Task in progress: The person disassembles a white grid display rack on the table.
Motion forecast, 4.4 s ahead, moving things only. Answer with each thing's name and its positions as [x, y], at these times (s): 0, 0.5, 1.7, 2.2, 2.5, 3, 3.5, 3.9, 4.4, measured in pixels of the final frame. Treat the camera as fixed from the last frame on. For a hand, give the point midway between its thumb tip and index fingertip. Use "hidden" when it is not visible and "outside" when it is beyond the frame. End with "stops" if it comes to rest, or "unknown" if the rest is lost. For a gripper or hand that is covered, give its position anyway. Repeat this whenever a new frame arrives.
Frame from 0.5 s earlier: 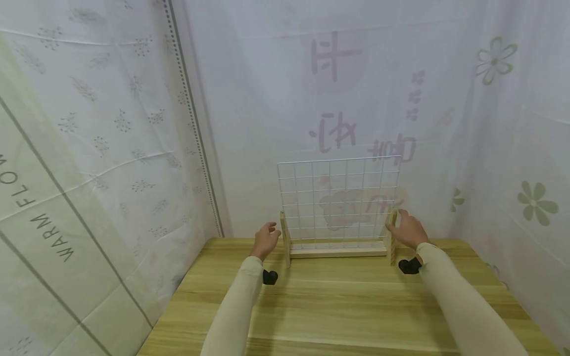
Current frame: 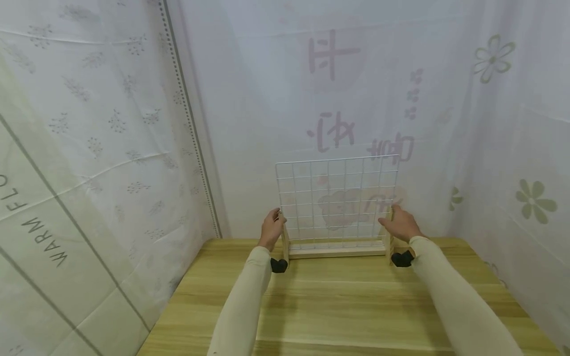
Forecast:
white wire grid panel: [337, 205] [337, 205] [334, 212] [332, 216] [331, 218] [329, 224] [326, 227] stops
wooden rack base: [338, 250] [338, 250] [335, 256] [334, 262] [333, 264] [331, 270] [330, 274] stops
left hand: [276, 213] [276, 213] [272, 225] [269, 235] [270, 240] [269, 252] [268, 261] [268, 265] [268, 269]
right hand: [383, 213] [382, 214] [385, 216] [381, 215] [380, 215] [377, 218] [375, 219] [372, 219] [370, 219]

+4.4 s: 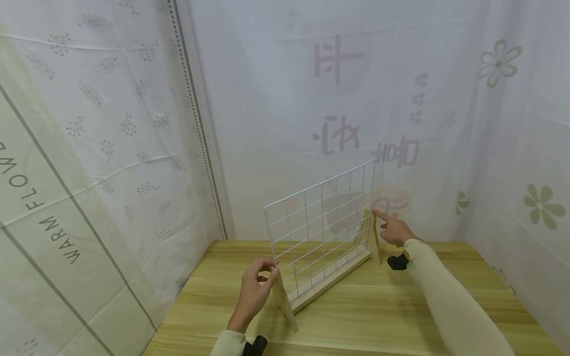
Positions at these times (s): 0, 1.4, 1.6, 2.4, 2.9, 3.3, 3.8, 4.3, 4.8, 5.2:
white wire grid panel: [330, 231] [329, 233] [329, 233] [329, 233] [330, 233] [329, 232] [330, 229] [329, 223] [331, 204] [337, 192]
right hand: [375, 222] [345, 225] [341, 224] [336, 222] [336, 221] [336, 221] [337, 218] [337, 211] [338, 197] [342, 188]

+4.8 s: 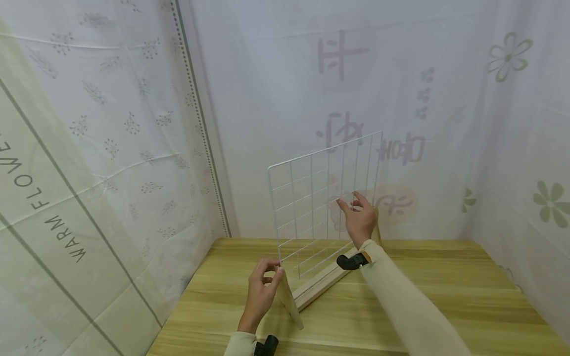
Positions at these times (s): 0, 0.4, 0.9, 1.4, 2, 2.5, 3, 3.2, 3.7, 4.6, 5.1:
white wire grid panel: [335, 203] [340, 191] [345, 176] [358, 162] [379, 214] [398, 245] [405, 263] [407, 265] [410, 275] [417, 285] [423, 289]
left hand: [277, 270] [277, 269] [278, 270] [278, 268] [278, 268] [278, 268] [279, 268] [279, 268] [279, 269] [282, 279] [289, 287]
right hand: [342, 196] [346, 186] [350, 172] [366, 158] [390, 202] [406, 232] [413, 250] [414, 252] [415, 266] [419, 275] [422, 278]

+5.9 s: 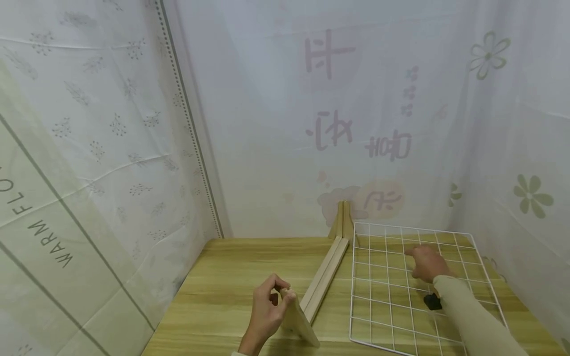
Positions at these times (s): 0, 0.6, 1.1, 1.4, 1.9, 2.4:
white wire grid panel: [416, 282] [411, 282] [407, 286] [408, 286] [404, 289] [404, 289]
left hand: [288, 294] [293, 302] [297, 306] [303, 306] [312, 309] [313, 308]
right hand: [407, 266] [401, 265] [397, 266] [397, 265] [394, 269] [391, 268]

